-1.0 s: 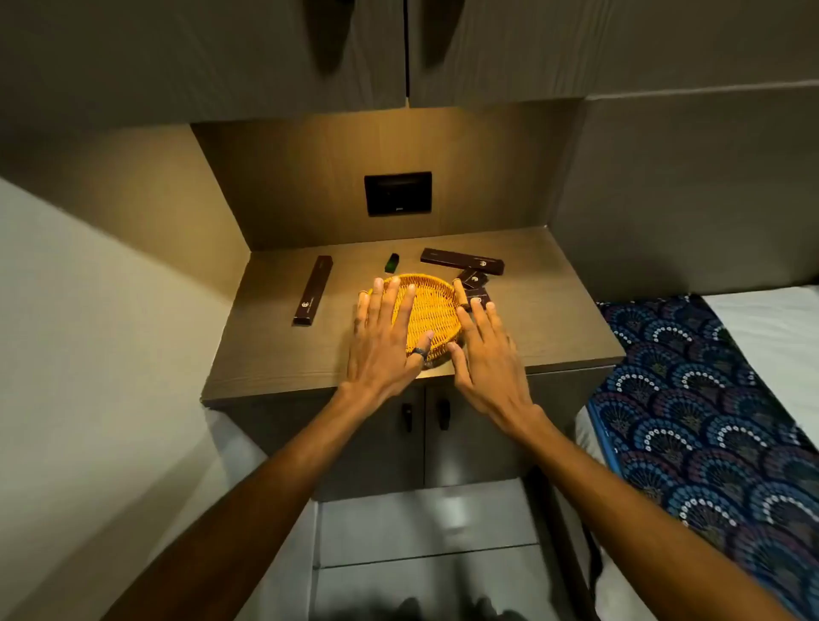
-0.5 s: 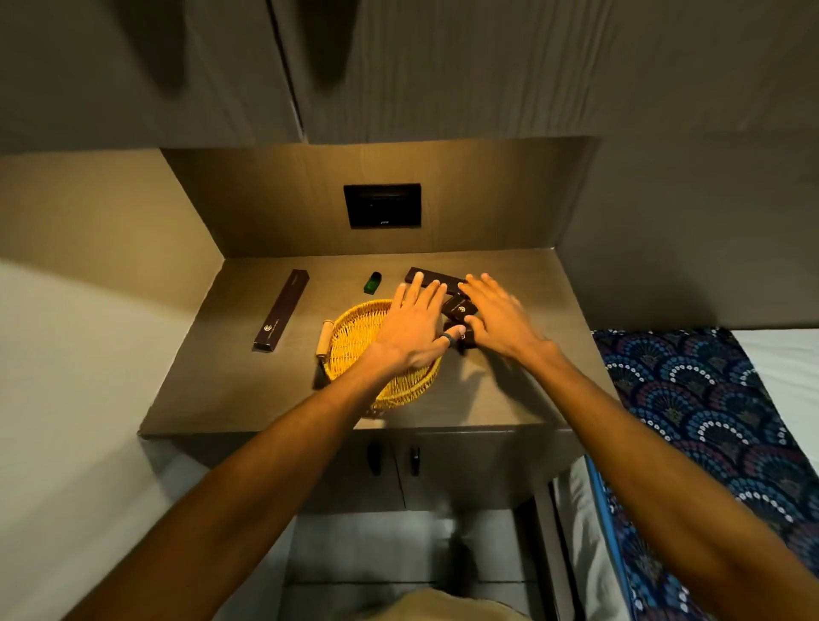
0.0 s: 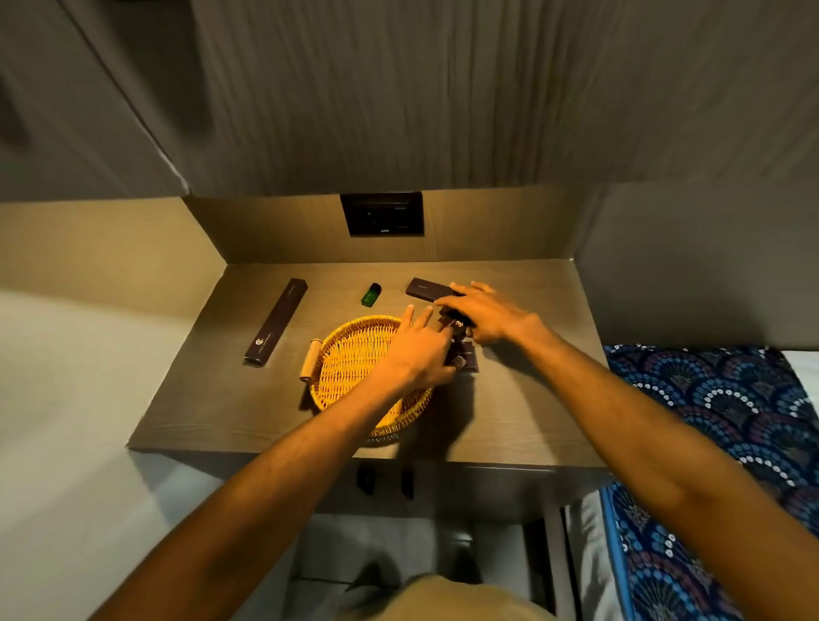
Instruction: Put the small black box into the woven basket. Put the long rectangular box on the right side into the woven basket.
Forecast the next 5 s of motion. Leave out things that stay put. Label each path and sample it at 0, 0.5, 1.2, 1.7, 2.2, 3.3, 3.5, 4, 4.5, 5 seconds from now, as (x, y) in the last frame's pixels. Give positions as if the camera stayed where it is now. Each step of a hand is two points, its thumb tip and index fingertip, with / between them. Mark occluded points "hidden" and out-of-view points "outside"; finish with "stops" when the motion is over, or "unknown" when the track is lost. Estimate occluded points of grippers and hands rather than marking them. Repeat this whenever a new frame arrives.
small black box with logo: (456, 321) (473, 288) (378, 334) (375, 355) (373, 358) (372, 368) stops
small glossy black box: (465, 356) (468, 354) (374, 388) (371, 398) stops
long dark brown box: (449, 296) (449, 296) (449, 296) (449, 296) (449, 296) (449, 296) (449, 297) (414, 277) (406, 348) (407, 355)
left hand: (460, 364)/(451, 325) (462, 361)/(461, 342) (372, 409)/(370, 390) (365, 379)/(362, 346) (347, 360)/(335, 321) (374, 316)/(364, 282) (382, 308)/(372, 279) (350, 301)/(337, 269) (356, 335)/(345, 296) (352, 331)/(341, 294)
right hand: (467, 337)/(438, 298) (486, 303)/(455, 271) (398, 342)/(360, 336) (393, 354)/(361, 338) (392, 365)/(362, 353) (435, 303)/(444, 272) (433, 306)/(447, 290) (392, 264)/(426, 234) (382, 331)/(407, 294) (389, 344)/(407, 305)

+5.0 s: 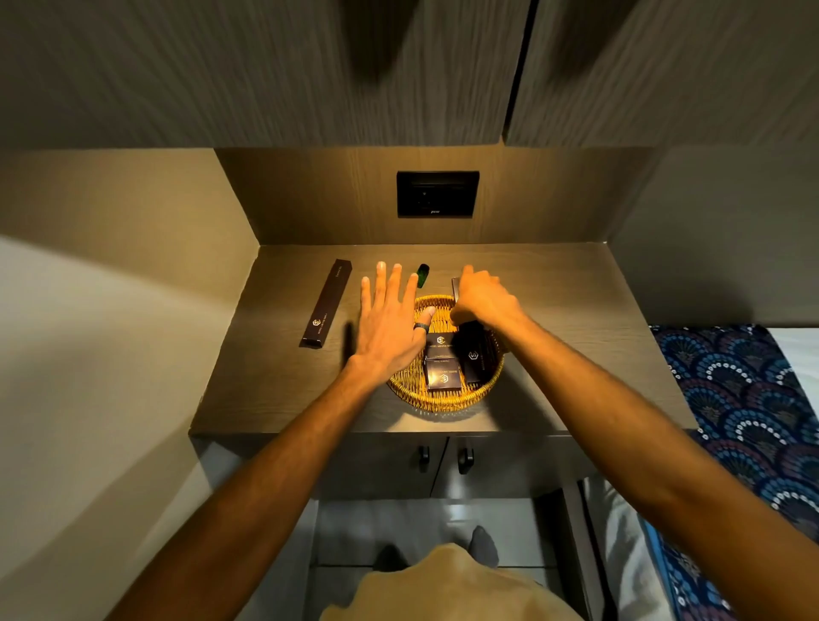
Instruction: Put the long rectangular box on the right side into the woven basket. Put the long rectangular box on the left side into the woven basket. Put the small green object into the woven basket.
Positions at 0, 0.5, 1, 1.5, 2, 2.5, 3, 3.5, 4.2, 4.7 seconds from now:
long dark brown box: (326, 303) (332, 290) (338, 275) (396, 262) (404, 323) (403, 327) (413, 343) stops
small green bottle: (421, 274) (421, 274) (421, 274) (421, 274) (421, 274) (421, 274) (421, 274) (424, 276) (435, 281) (436, 308)
left hand: (427, 308)/(410, 273) (360, 281)/(343, 253) (361, 275)/(355, 219) (420, 263)/(408, 205) (430, 296)/(407, 268) (426, 295)/(407, 283) (429, 302)/(406, 278) (419, 273)/(402, 234) (407, 285)/(386, 247) (411, 293)/(388, 255)
right hand: (458, 321)/(470, 283) (419, 292)/(422, 241) (434, 290)/(433, 238) (457, 265)/(461, 212) (463, 265)/(470, 211) (459, 268)/(464, 216) (457, 274)/(461, 225) (433, 283)/(417, 270) (446, 288)/(433, 276) (442, 317)/(430, 297)

